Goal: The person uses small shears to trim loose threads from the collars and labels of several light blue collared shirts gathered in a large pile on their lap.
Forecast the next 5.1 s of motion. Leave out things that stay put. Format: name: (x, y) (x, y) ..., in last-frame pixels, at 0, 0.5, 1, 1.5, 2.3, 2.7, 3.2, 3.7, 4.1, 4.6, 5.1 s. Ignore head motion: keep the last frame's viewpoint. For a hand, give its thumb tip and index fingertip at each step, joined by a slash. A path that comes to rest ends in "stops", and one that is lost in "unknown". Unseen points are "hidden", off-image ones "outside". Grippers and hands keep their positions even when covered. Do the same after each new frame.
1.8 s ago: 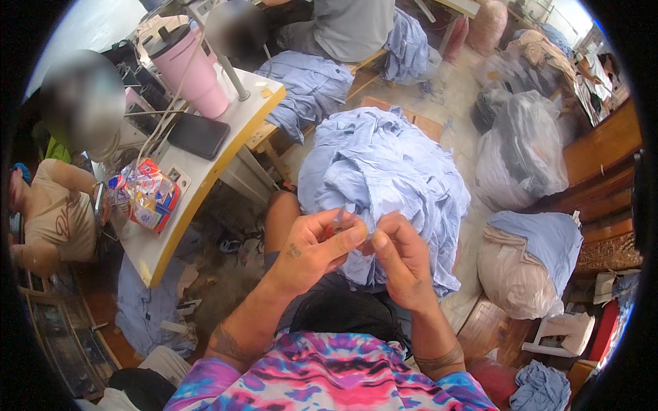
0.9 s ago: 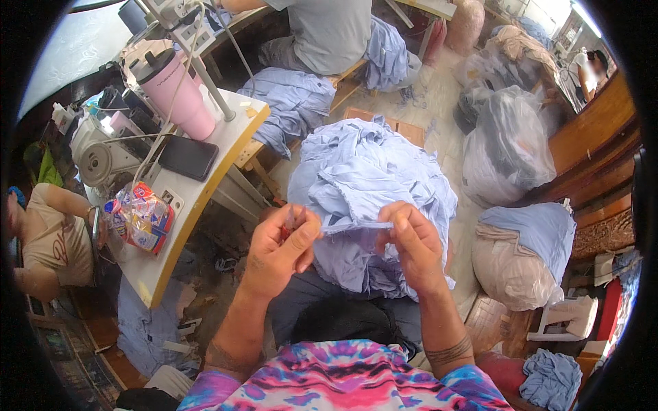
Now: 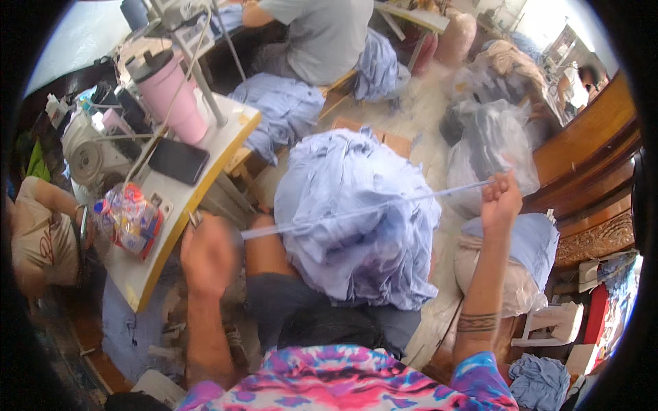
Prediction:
small red-handled thread snips: (194, 220) (199, 253) (214, 264) hidden hidden hidden hidden hidden hidden hidden hidden
long light blue fabric strip: (365, 209) (377, 201) (365, 215) (385, 219) (382, 215) (378, 199) (423, 186) (432, 130) (384, 209) (442, 171) (409, 141)
left hand: (214, 219)/(220, 229) (207, 251)/(208, 259) (224, 262)/(226, 268) (375, 232)/(368, 222) (357, 244)/(344, 249) (363, 226)/(350, 239) (357, 265)/(343, 274) (304, 290)/(300, 298) (268, 305)/(263, 312) (275, 273)/(267, 266) (393, 162)/(390, 188)
right hand: (510, 169)/(505, 181) (519, 134)/(514, 137) (467, 127)/(464, 136) (404, 218)/(400, 197) (427, 157)/(409, 167) (392, 124)/(397, 146) (467, 119)/(465, 133) (466, 87)/(460, 92) (502, 101)/(489, 101) (496, 69)/(491, 86) (447, 101)/(439, 74)

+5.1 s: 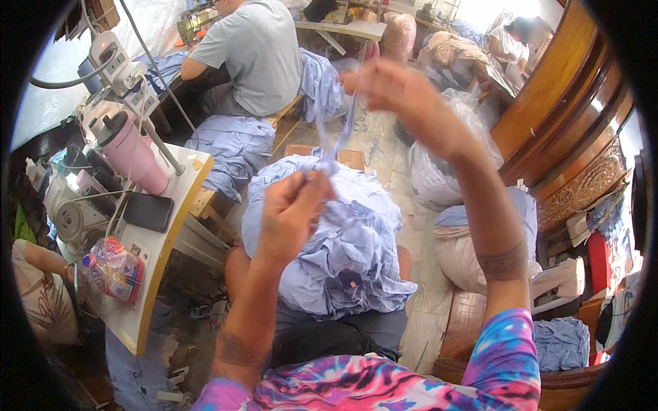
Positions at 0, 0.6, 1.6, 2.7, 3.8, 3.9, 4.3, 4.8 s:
long light blue fabric strip: (331, 154) (267, 241) hidden hidden hidden hidden hidden hidden
light blue collared shirt: (334, 252) (334, 252) (334, 252) (332, 192) (366, 165) (357, 162) (293, 106) (216, 133)
left hand: (323, 176)/(327, 200) (220, 218)/(226, 236) (263, 264)/(251, 248) (223, 108)/(232, 80) outside outside (247, 270)/(235, 265) (244, 298)/(239, 300)
right hand: (354, 109)/(349, 84) (332, 234)/(350, 218) (375, 276)/(389, 276) (399, 177)/(390, 173) (411, 36)/(398, 29) (399, 30)/(388, 23) outside (193, 89)/(201, 90)

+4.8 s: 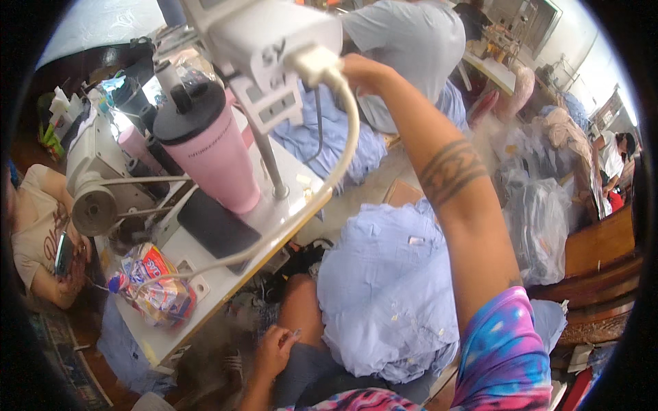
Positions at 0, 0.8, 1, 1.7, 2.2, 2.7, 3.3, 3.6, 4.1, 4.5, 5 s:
small red-handled thread snips: (293, 335) (388, 296) (353, 286) hidden hidden (301, 331) (370, 330) (360, 346) (372, 374) (371, 376) (359, 371)
light blue collared shirt: (329, 134) (339, 160) stops
light blue collared shirt with white tag: (391, 293) (383, 294) (376, 288) (430, 291) (377, 299) (384, 313) (383, 310) (389, 308) stops
left hand: (296, 337)/(289, 335) (394, 311)/(390, 292) (374, 297)/(364, 287) outside (356, 333)/(341, 320) (333, 336)/(319, 331) (379, 338)/(380, 329) (382, 352)/(383, 344) (380, 369)/(389, 362) (380, 372)/(386, 367) (368, 368)/(373, 362)
right hand: (326, 74)/(333, 77) (440, 340)/(435, 341) (455, 325)/(445, 328) (633, 245)/(615, 237) (464, 317)/(471, 312) (485, 331)/(482, 334) (401, 362)/(416, 350) (388, 359)/(392, 343) (393, 368)/(391, 353) (390, 370)/(391, 359) (387, 370)/(387, 358)

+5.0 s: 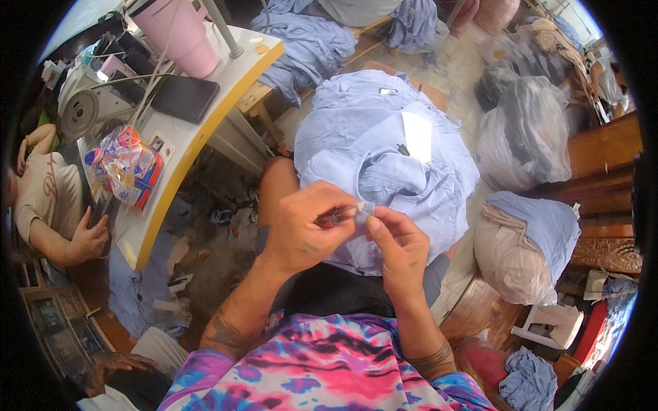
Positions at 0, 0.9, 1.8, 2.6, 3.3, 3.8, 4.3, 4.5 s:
small red-handled thread snips: (334, 217) (346, 224) (326, 212) (315, 216) (352, 241) (335, 246) stops
light blue collared shirt with white tag: (383, 187) (382, 185) (361, 190) (378, 177) (382, 190) (377, 188) stops
left hand: (346, 213)/(349, 202) (352, 227)/(360, 207) (346, 218)/(340, 227) (325, 217)/(339, 206) (340, 238)/(370, 242) (353, 256)/(345, 231) (348, 253)/(342, 228) (346, 251)/(341, 229)
right hand: (373, 222)/(372, 209) (392, 216)/(378, 211) (362, 222)/(360, 213) (384, 210)/(371, 203) (380, 220)/(358, 224) (367, 227)/(352, 229) (363, 230)/(347, 226) (361, 229)/(346, 224)

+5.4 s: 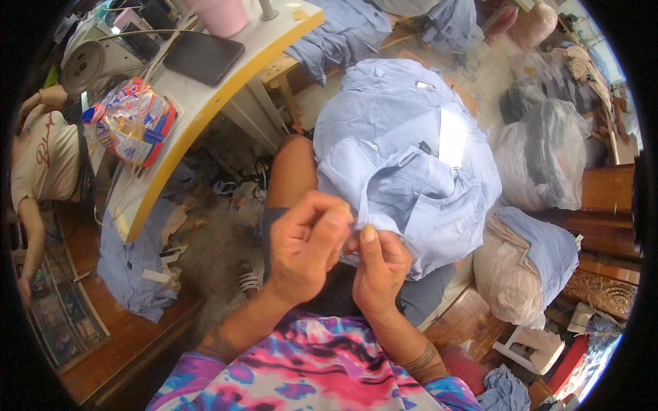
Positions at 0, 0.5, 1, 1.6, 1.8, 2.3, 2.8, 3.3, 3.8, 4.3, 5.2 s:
small red-handled thread snips: (353, 241) (356, 238) (369, 229) (333, 264) (335, 264) (331, 263) (352, 207) (361, 212) (363, 211) (343, 201) (358, 221)
light blue collared shirt with white tag: (403, 190) (405, 189) (404, 187) (404, 186) (404, 185) (404, 186) (406, 189) (408, 189) (406, 186) (408, 183) (417, 183)
left hand: (337, 215)/(345, 216) (370, 250)/(368, 227) (358, 232)/(373, 243) (352, 228)/(366, 242) (356, 229)/(367, 242) (351, 228)/(363, 243) (376, 215)/(368, 220) (388, 220)/(378, 231) (388, 220)/(385, 231) (377, 208)/(375, 219) (392, 228)/(378, 237)
right hand: (368, 231)/(357, 234) (394, 221)/(383, 215) (391, 225)/(380, 215) (381, 228)/(375, 218) (380, 227)/(373, 224) (379, 227)/(373, 230) (385, 231)/(379, 234) (383, 247)/(395, 235) (390, 245)/(397, 240) (386, 247)/(387, 234) (402, 242)/(396, 228)

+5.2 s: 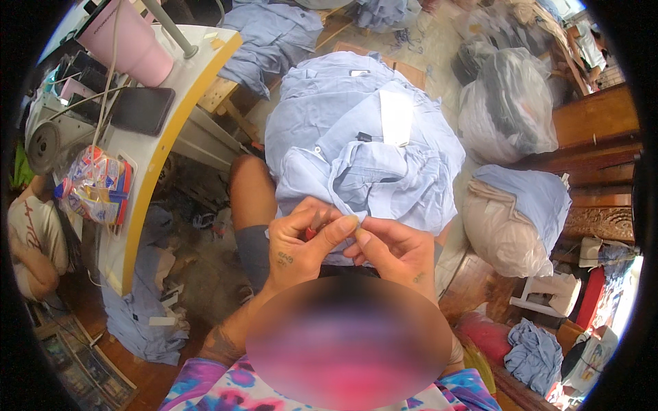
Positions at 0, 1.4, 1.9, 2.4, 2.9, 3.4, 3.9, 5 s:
small red-handled thread snips: (313, 226) (309, 214) (330, 245) (338, 241) (338, 242) (336, 246) (298, 226) (309, 228)
light blue collared shirt with white tag: (362, 175) (365, 180) (359, 187) (359, 190) (359, 189) (360, 187) (356, 190) (367, 183)
left hand: (347, 224)/(337, 236) (335, 214)/(338, 221) (319, 244)/(348, 248) (327, 247)/(357, 253) (323, 244)/(351, 253) (320, 241)/(352, 252) (327, 229)/(330, 226) (344, 227)/(341, 210)
right hand: (361, 236)/(354, 223) (374, 219)/(354, 218) (361, 211)/(342, 218) (362, 212)/(346, 228) (364, 217)/(341, 233) (363, 216)/(340, 231) (362, 218)/(346, 228) (377, 226)/(374, 215)

